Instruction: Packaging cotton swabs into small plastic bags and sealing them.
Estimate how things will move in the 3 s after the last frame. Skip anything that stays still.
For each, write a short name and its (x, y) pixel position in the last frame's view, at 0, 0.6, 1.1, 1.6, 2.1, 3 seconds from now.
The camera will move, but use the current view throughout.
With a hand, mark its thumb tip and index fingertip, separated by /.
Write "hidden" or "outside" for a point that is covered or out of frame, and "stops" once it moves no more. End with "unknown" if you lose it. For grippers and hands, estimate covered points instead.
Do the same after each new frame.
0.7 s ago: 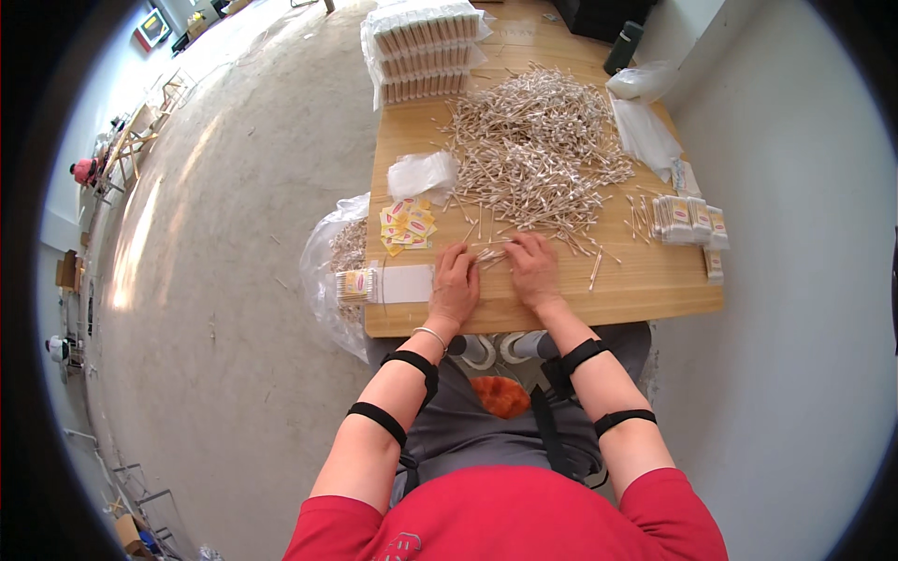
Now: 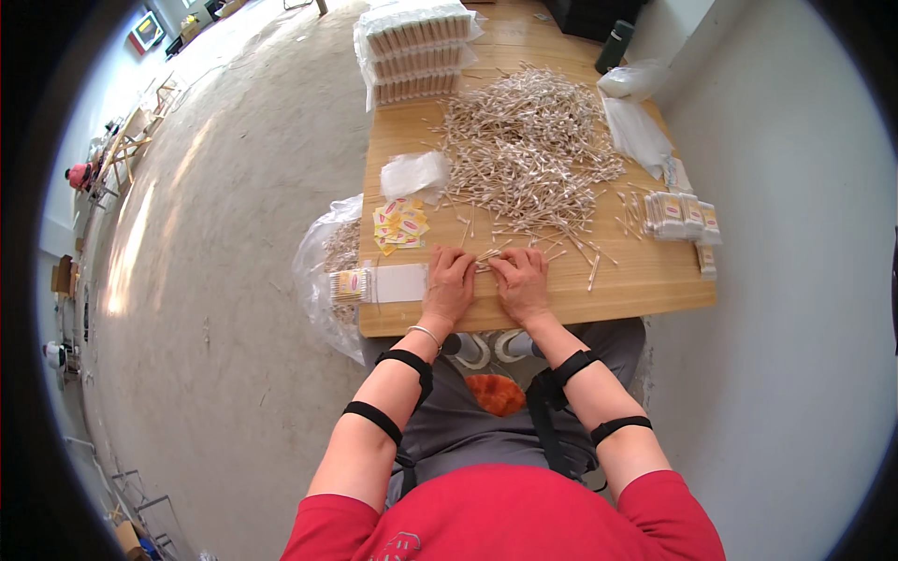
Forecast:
right hand: (494, 272)/(493, 263) (519, 278)/(519, 271) (506, 281)/(505, 269) (531, 267)/(532, 263) (540, 261)/(541, 257) (524, 251)/(527, 249)

